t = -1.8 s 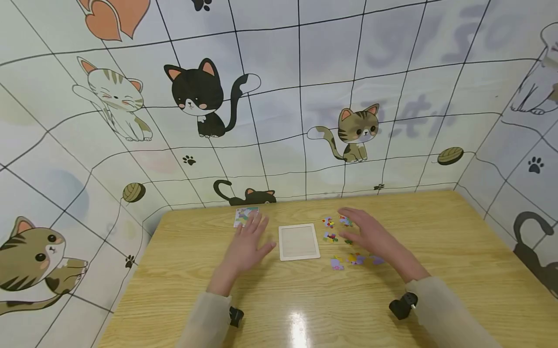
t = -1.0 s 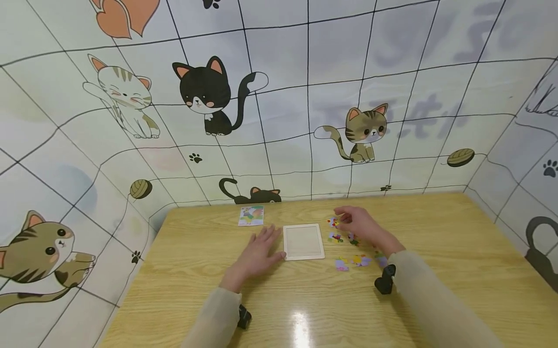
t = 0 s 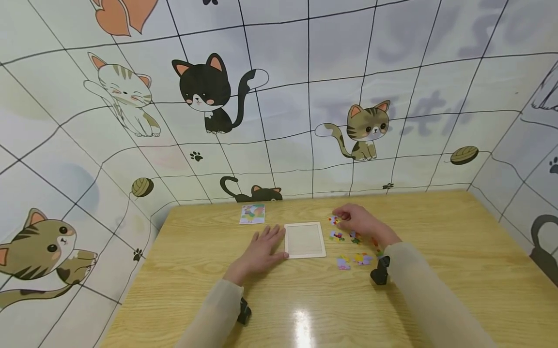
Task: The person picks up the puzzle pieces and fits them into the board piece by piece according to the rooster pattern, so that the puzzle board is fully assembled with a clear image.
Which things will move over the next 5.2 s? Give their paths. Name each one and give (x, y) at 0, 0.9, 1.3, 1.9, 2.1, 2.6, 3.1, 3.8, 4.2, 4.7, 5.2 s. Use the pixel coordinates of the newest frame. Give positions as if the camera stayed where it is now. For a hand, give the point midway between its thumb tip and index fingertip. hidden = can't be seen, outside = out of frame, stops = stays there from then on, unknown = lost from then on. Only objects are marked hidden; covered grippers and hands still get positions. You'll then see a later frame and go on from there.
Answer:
lilac puzzle piece with red and yellow spots: (336, 220) (337, 219) (336, 216) (312, 222) (304, 228) (296, 230) stops
right hand: (338, 220) (341, 218) (341, 213) (316, 219) (309, 225) (300, 226) (299, 226) (297, 228) (295, 231) stops

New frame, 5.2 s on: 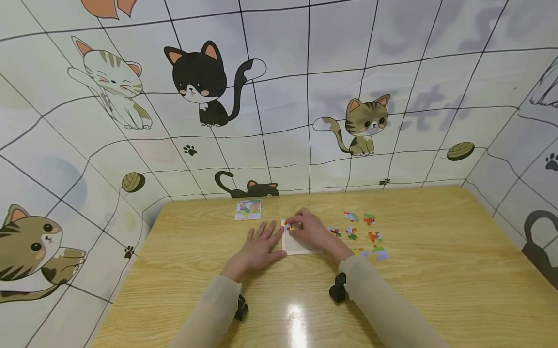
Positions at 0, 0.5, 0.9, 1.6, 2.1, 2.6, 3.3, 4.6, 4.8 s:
right hand: (291, 228) (291, 228) (291, 229) (290, 229) (304, 216) (349, 208) (355, 216) stops

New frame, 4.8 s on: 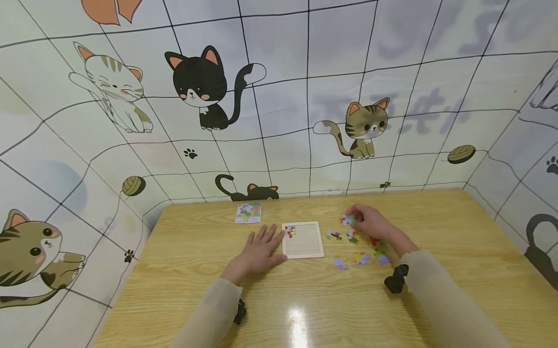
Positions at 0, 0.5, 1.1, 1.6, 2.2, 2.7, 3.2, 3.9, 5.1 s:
light blue and green puzzle piece: (348, 219) (338, 220) (305, 227) (298, 229) stops
right hand: (352, 220) (343, 218) (312, 225) (306, 227) (305, 228) (302, 229) (301, 232) (309, 221) (376, 222)

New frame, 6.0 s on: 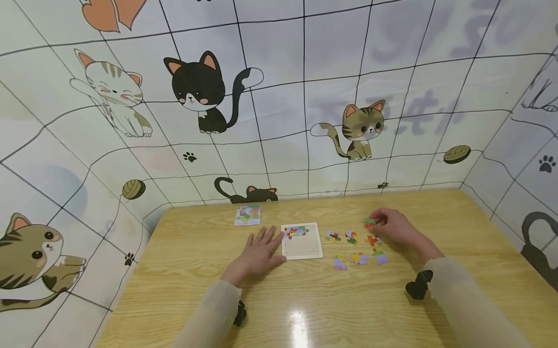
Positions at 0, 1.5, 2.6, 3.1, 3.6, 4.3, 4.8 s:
green and orange-red corner puzzle piece: (370, 223) (321, 223) (310, 228) stops
right hand: (373, 224) (324, 222) (313, 228) stops

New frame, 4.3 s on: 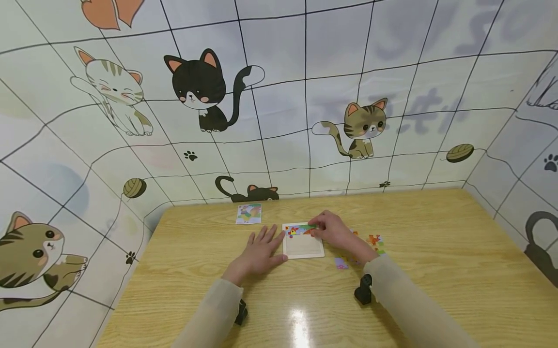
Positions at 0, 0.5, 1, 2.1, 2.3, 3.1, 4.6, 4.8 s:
right hand: (314, 229) (314, 229) (314, 229) (320, 224) (330, 223) (344, 233) stops

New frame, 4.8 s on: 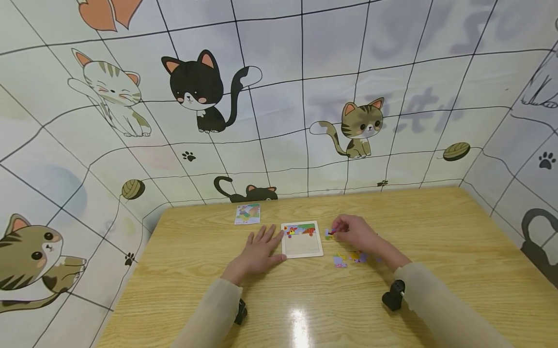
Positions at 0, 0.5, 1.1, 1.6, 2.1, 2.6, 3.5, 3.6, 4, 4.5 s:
lilac, green and dark red puzzle piece: (331, 233) (315, 235) (294, 238) stops
right hand: (337, 233) (320, 234) (300, 238) (297, 238) (296, 237) (296, 237) (296, 238) stops

